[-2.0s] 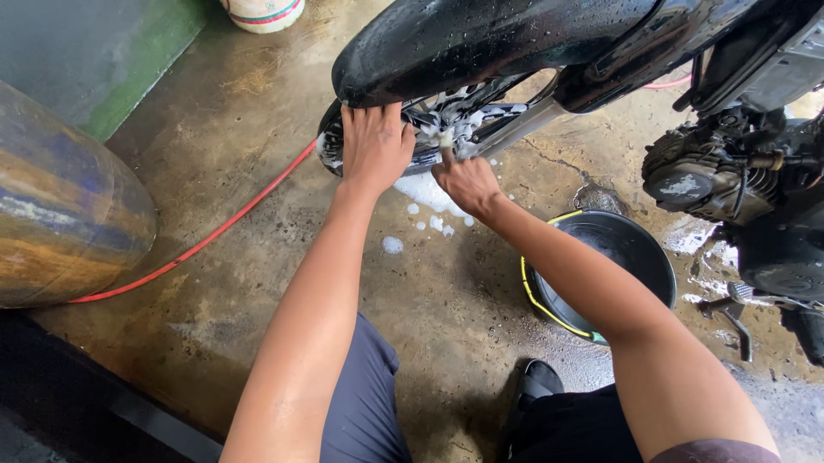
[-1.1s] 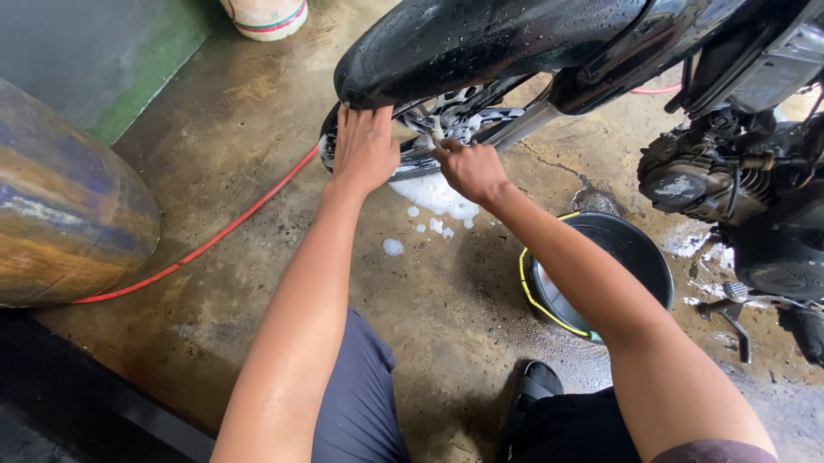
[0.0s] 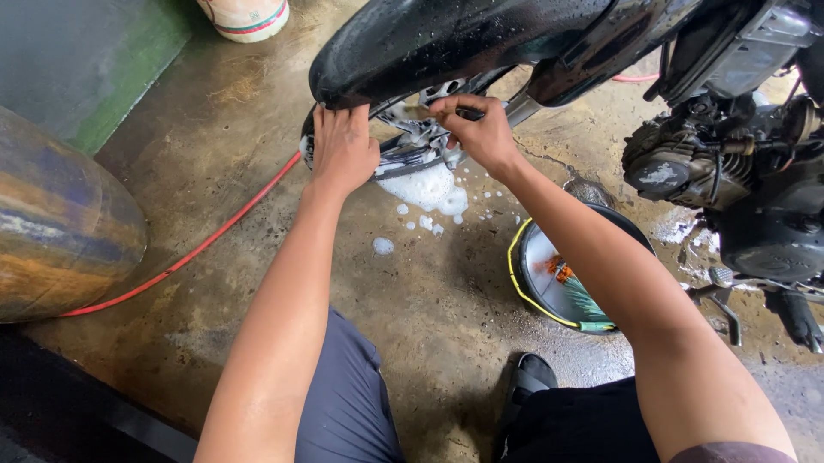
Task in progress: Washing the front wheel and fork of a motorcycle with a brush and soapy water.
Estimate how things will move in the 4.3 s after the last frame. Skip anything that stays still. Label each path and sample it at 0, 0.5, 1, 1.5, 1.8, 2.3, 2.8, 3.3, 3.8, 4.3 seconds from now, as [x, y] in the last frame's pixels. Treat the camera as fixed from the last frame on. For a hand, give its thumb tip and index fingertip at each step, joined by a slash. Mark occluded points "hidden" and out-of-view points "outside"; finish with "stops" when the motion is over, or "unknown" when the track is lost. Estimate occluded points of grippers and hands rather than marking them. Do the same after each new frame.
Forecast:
small wooden-handled paintbrush: [430, 112] [429, 112] [442, 119] [433, 123] [428, 128] [431, 133] [435, 132] stops
left hand: [362, 142]/[364, 85] [361, 142]/[362, 86] [361, 142]/[363, 85] [364, 143]/[364, 89] [366, 143]/[364, 89] [364, 143]/[364, 88] [371, 133]/[366, 88] [353, 127]/[319, 93] [365, 117]/[334, 85] [395, 95]/[354, 63]
right hand: [438, 122]/[429, 113] [438, 122]/[429, 112] [449, 131]/[441, 127] [438, 135]/[431, 131] [436, 134]/[429, 131] [444, 137]/[438, 133] [446, 129]/[440, 127] [443, 128]/[439, 131] [448, 127]/[437, 127] [445, 134]/[432, 125]

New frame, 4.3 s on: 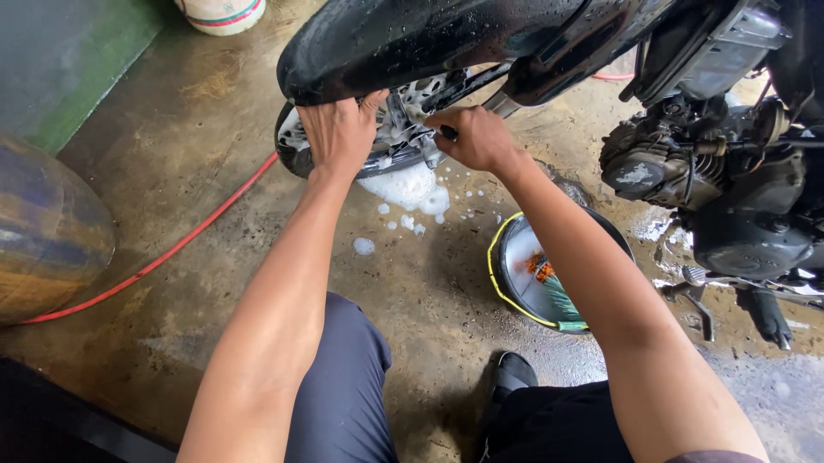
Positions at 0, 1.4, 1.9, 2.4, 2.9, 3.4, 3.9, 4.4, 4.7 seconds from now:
small wooden-handled paintbrush: [426, 122] [435, 121] [444, 96] [436, 97] [441, 104] [427, 105] [415, 120] [410, 120] [407, 124]
left hand: [385, 90]/[341, 55] [411, 85]/[379, 63] [375, 137]/[362, 81] stops
right hand: [436, 131]/[423, 121] [443, 133]/[436, 124] [446, 127]/[450, 120] [440, 128]/[439, 118] [440, 137]/[439, 125] [434, 138]/[429, 123] [422, 153]/[419, 147] [418, 157]/[414, 153] [419, 157]/[411, 152]

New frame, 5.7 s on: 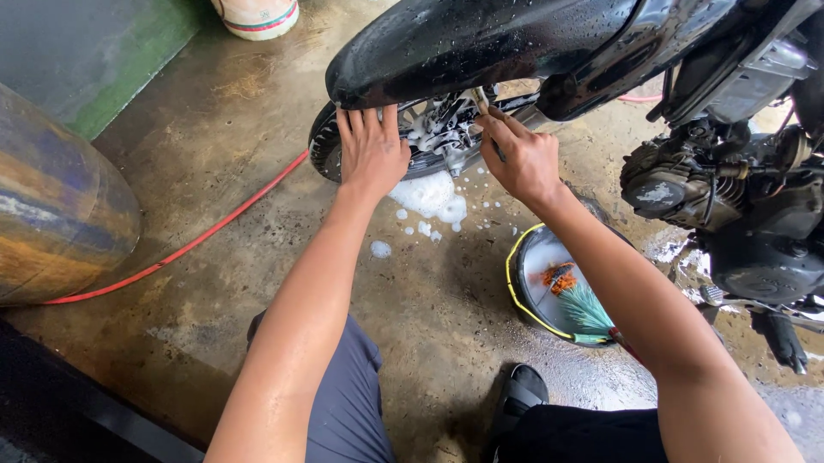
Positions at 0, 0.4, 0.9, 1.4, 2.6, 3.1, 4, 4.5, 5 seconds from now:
small wooden-handled paintbrush: [484, 107] [482, 114] [476, 122] [477, 122] [458, 143] [453, 159] [469, 161] [533, 167] [540, 287]
motorcycle front wheel: [424, 121] [423, 124] [423, 125] [426, 127] [426, 126] [424, 125] [428, 130] [441, 123] [441, 123]
left hand: [401, 146]/[391, 88] [401, 146]/[391, 89] [402, 147]/[391, 89] [401, 146]/[390, 89] [403, 139]/[385, 87] [373, 146]/[329, 94] [441, 111]/[407, 72] [520, 176]/[527, 121] [509, 274]/[520, 252]
right hand: [486, 134]/[477, 121] [491, 154]/[483, 147] [499, 155]/[490, 146] [488, 155]/[482, 152] [471, 170]/[458, 158] [469, 164]/[457, 142] [465, 169]/[459, 159] [514, 170]/[532, 178] [528, 294]/[536, 290]

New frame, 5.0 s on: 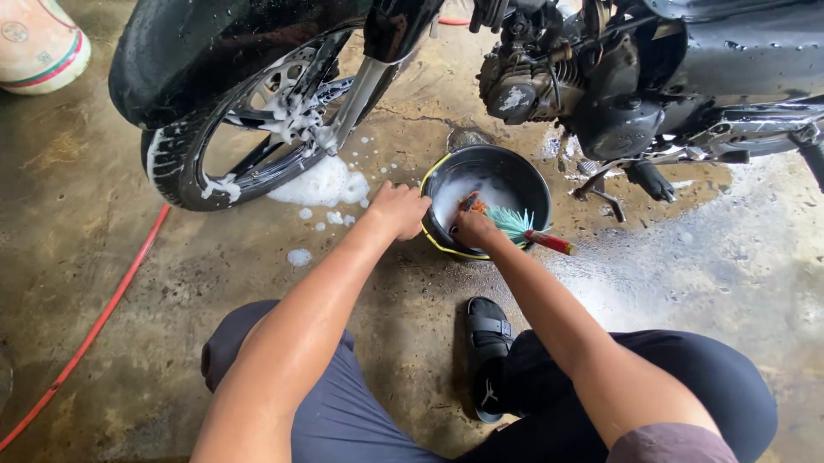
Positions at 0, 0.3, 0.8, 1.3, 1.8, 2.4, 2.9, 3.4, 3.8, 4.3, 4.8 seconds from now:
small wooden-handled paintbrush: [457, 226] [463, 185] [392, 144] [337, 136] [327, 143] [335, 139] [339, 133] [333, 139] [332, 141] [337, 133] [331, 138]
left hand: [420, 227]/[423, 203] [410, 213]/[413, 194] [308, 162]/[304, 123] [268, 177]/[225, 110] [275, 156]/[212, 100] [271, 155]/[217, 100] [265, 155]/[212, 101] stops
right hand: [450, 236]/[456, 230] [464, 180]/[467, 186] [417, 142]/[409, 142] [353, 144]/[351, 137] [347, 152]/[346, 146] [345, 146]/[347, 136] stops

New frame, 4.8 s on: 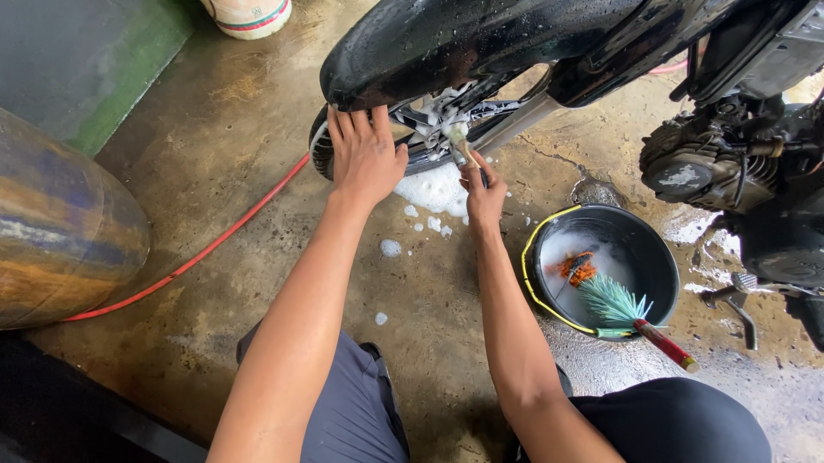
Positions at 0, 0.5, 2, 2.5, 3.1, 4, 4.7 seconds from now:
small wooden-handled paintbrush: [466, 150] [473, 148] [449, 155] [442, 156] [444, 162] [457, 131] [437, 122]
motorcycle front wheel: [424, 114] [423, 114] [424, 114] [421, 113] [421, 112] [418, 111] [406, 113]
right hand: [472, 163]/[476, 152] [472, 164]/[475, 152] [450, 172]/[450, 157] [446, 174]/[447, 159] [448, 173]/[447, 158] [464, 152]/[467, 134] [446, 127]/[441, 106]

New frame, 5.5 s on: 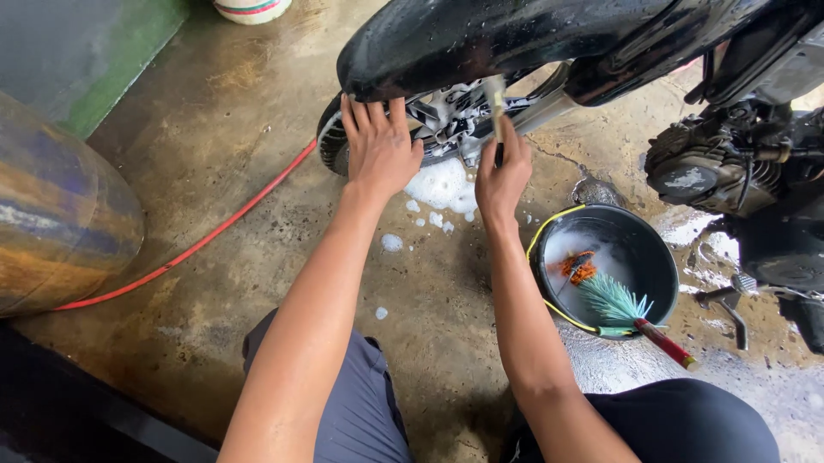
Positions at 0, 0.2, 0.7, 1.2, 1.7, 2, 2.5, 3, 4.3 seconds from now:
small wooden-handled paintbrush: [497, 113] [492, 114] [511, 116] [511, 120] [500, 129] [488, 137] [466, 143] [471, 111] [445, 140]
right hand: [491, 138]/[499, 114] [497, 139]/[500, 119] [511, 134]/[520, 113] [509, 134]/[516, 114] [495, 144]/[496, 132] [492, 148]/[495, 134] [478, 155]/[476, 141] [471, 133]/[467, 123] [441, 164]/[443, 145]

